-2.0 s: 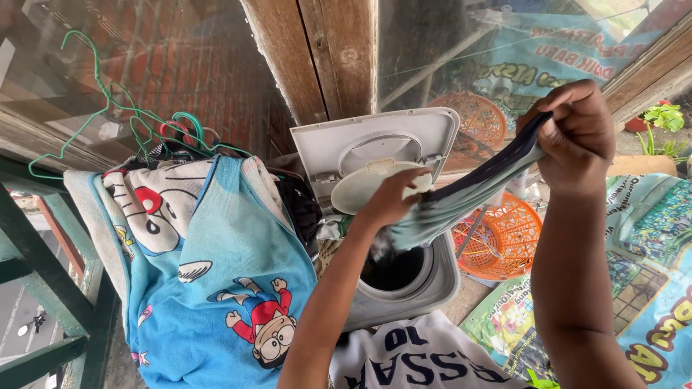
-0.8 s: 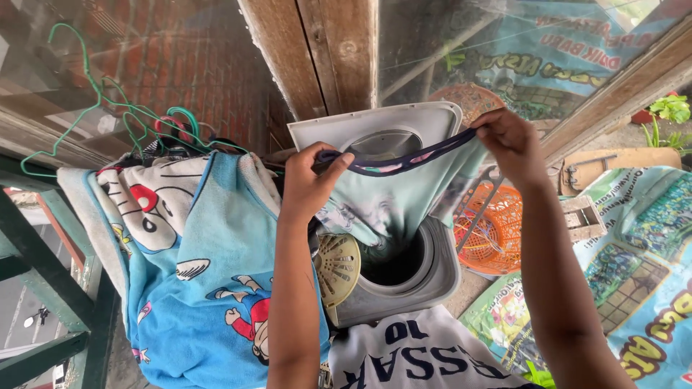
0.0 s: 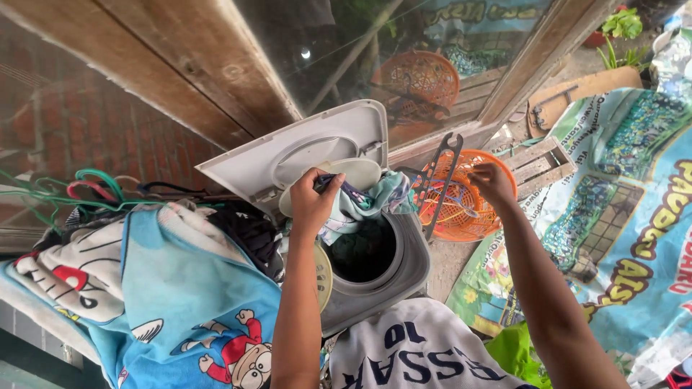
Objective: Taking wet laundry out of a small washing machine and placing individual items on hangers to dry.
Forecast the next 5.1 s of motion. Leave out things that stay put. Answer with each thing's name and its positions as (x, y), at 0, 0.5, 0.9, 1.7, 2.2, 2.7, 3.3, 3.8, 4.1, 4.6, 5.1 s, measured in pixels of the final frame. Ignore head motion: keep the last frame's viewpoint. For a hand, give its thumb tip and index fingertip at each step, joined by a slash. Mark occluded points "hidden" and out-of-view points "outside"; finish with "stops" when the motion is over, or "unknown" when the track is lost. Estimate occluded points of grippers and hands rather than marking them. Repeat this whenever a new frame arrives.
mint green floral dress with navy collar: (362, 203) (381, 192) (386, 201) (375, 203) (371, 206) (361, 223) (325, 240) (301, 250) (297, 252) (295, 260) (290, 262)
black plastic hanger: (434, 187) (434, 187) (434, 187) (434, 177) (443, 174) (448, 180) (466, 155) (384, 206) (383, 206) (364, 210) (361, 205)
left hand: (343, 174)/(330, 183) (363, 175)/(353, 187) (371, 181)/(363, 194) (371, 185)/(363, 197) (365, 185)/(358, 194) (341, 196)/(343, 201) (299, 199)/(300, 198) (263, 201)/(268, 199) (252, 203)/(258, 201) (249, 207)/(252, 201) (250, 208)/(252, 202)
right hand: (468, 175)/(476, 167) (457, 232)/(462, 224) (456, 237)/(462, 227) (426, 225)/(428, 222) (445, 207)/(449, 198) (463, 205)/(454, 209) (445, 213)/(439, 185) (435, 231)/(422, 226) (437, 228)/(422, 225) (424, 228)/(413, 224) (418, 221)/(410, 219)

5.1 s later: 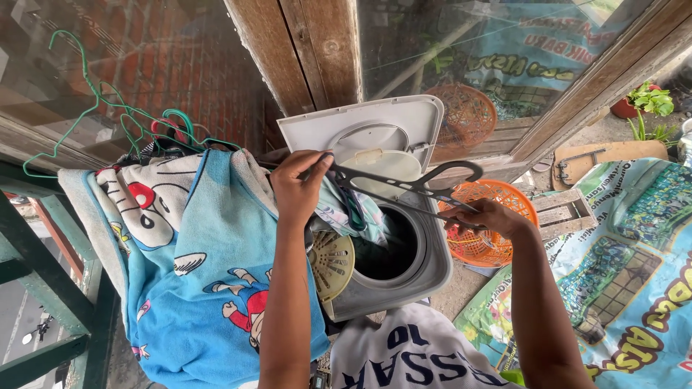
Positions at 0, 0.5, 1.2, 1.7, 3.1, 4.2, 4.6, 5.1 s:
mint green floral dress with navy collar: (349, 212) (351, 213) (361, 222) (353, 201) (357, 205) (363, 171) (361, 175) (351, 184)
black plastic hanger: (409, 188) (393, 197) (390, 191) (390, 183) (391, 176) (412, 160) (433, 160) (419, 196)
left hand: (327, 155)/(330, 150) (352, 160)/(358, 156) (382, 167)/(379, 167) (333, 139)/(339, 141) (364, 137)/(369, 137) (351, 198)/(326, 182) (276, 162)/(273, 158) (273, 100)/(278, 97)
right hand: (456, 218)/(447, 217) (453, 216)/(442, 216) (412, 202)/(408, 203) (417, 188)/(412, 186) (415, 182)/(408, 182) (437, 170)/(427, 171) (456, 171)/(448, 168) (447, 201)/(439, 202)

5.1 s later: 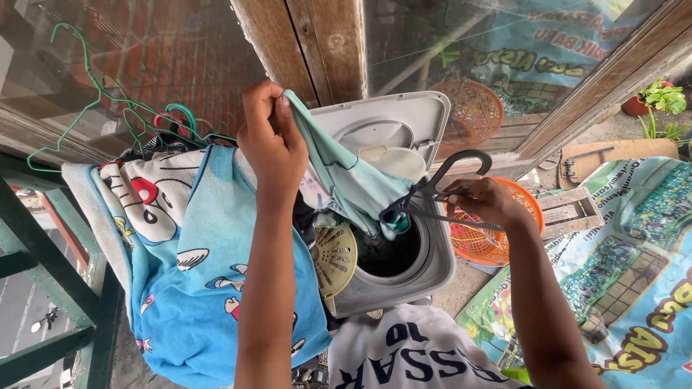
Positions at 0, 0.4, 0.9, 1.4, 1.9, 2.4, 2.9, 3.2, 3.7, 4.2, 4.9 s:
mint green floral dress with navy collar: (355, 184) (361, 184) (352, 167) (355, 157) (347, 178) (376, 186) (362, 210) (352, 210) (354, 208) (363, 205) (366, 205)
black plastic hanger: (424, 194) (433, 186) (423, 169) (409, 166) (408, 172) (410, 166) (389, 177) (373, 181) (369, 176) (357, 177) (349, 168)
left hand: (276, 98)/(281, 94) (290, 100)/(291, 96) (281, 115)/(277, 115) (399, 177)/(379, 170) (407, 179)/(409, 176) (403, 168)/(382, 144) (385, 172)/(370, 169) (363, 171)/(347, 166) (363, 166)/(344, 163) (346, 169)/(328, 165) (336, 157)/(314, 171)
right hand: (452, 200)/(444, 201) (449, 193)/(442, 192) (438, 181)/(428, 182) (425, 183)/(414, 182) (407, 190)/(408, 191) (426, 180)/(418, 180) (417, 192)/(414, 172) (462, 176)/(448, 174) (389, 239)/(381, 226) (447, 197)/(447, 188) (443, 201)/(442, 198)

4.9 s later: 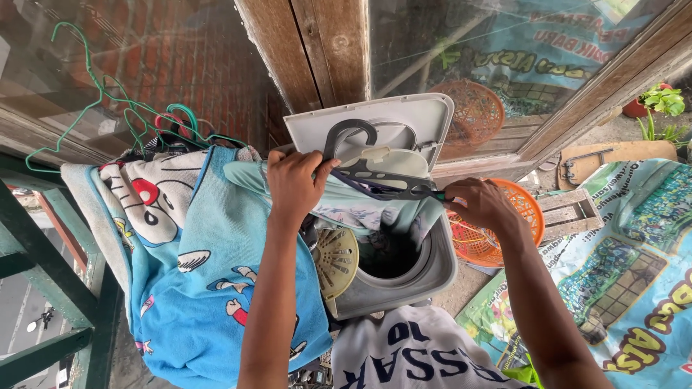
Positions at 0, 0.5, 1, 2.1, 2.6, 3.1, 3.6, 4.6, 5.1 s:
mint green floral dress with navy collar: (368, 207) (371, 208) (372, 210) (375, 211) (378, 202) (377, 207) (384, 205) (391, 198) (393, 195)
black plastic hanger: (351, 171) (352, 168) (369, 174) (365, 174) (356, 179) (376, 169) (402, 163) (383, 161) (388, 158)
left hand: (339, 160)/(317, 173) (339, 160)/(317, 175) (367, 168)/(343, 172) (366, 173)/(345, 174) (350, 173)/(330, 173) (372, 163)/(353, 167) (338, 167)/(314, 166) (356, 172)/(343, 173) (338, 166)/(331, 165)
right hand: (445, 203)/(444, 201) (443, 201)/(443, 197) (425, 184)/(418, 177) (420, 170)/(408, 162) (475, 147)/(463, 144) (425, 171)/(414, 165) (456, 161)/(454, 163) (501, 142)/(492, 141) (535, 133)/(521, 134)

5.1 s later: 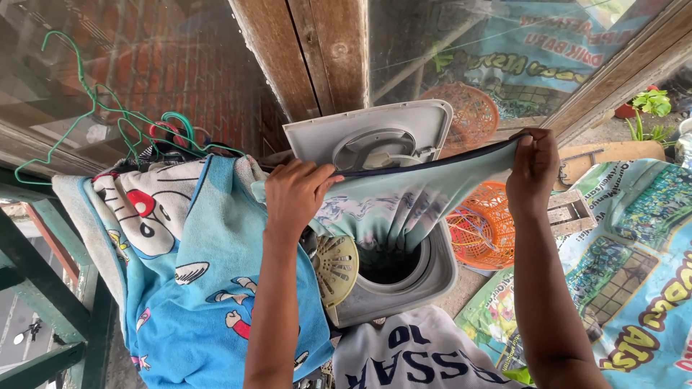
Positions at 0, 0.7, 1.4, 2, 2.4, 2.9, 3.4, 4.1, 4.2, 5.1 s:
mint green floral dress with navy collar: (395, 202) (383, 213) (386, 214) (387, 209) (387, 206) (390, 212) (391, 218) (388, 223) (393, 221) (457, 172)
black plastic hanger: (389, 164) (389, 172) (393, 169) (413, 161) (408, 157) (379, 174) (383, 182) (390, 176) (394, 168) (539, 89)
left hand: (340, 173)/(332, 172) (367, 180)/(349, 183) (337, 174)/(328, 162) (300, 165)/(294, 195) (312, 175)/(297, 153) (356, 180)/(346, 180) (360, 184)/(347, 187) (363, 179)/(351, 179) (368, 172)/(351, 169) (433, 243)/(399, 212)
right hand: (535, 138)/(521, 139) (428, 161)/(424, 152) (440, 178)/(446, 170) (463, 172)/(473, 154) (466, 172)/(475, 159) (457, 171)/(458, 161) (457, 180)/(451, 168) (447, 182)/(449, 170) (450, 173)/(450, 168) (592, 139)/(597, 137)

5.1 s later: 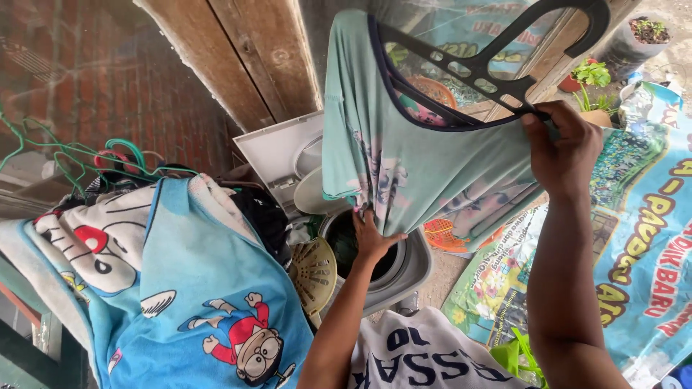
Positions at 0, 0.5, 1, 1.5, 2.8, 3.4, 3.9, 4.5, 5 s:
mint green floral dress with navy collar: (416, 162) (438, 159) (445, 155) (441, 160) (378, 155) (403, 148) (402, 167) (361, 195) (211, 277)
black plastic hanger: (476, 73) (512, 72) (513, 63) (505, 68) (384, 80) (416, 37) (424, 71) (357, 97) (188, 133)
left hand: (406, 235)/(370, 208) (409, 231)/(358, 209) (404, 226)/(377, 221) (380, 226)/(373, 227) (399, 207)/(366, 197) (410, 235)/(378, 206) (346, 220)/(336, 186) (349, 206)/(313, 166) (161, 345)/(77, 336)
right hand: (530, 115)/(535, 113) (561, 120)/(563, 116) (562, 108)/(564, 103) (552, 113)/(554, 108) (443, 159)/(431, 133) (473, 135)/(459, 114) (482, 151)/(470, 124) (440, 174)/(427, 155) (331, 181)/(306, 159)

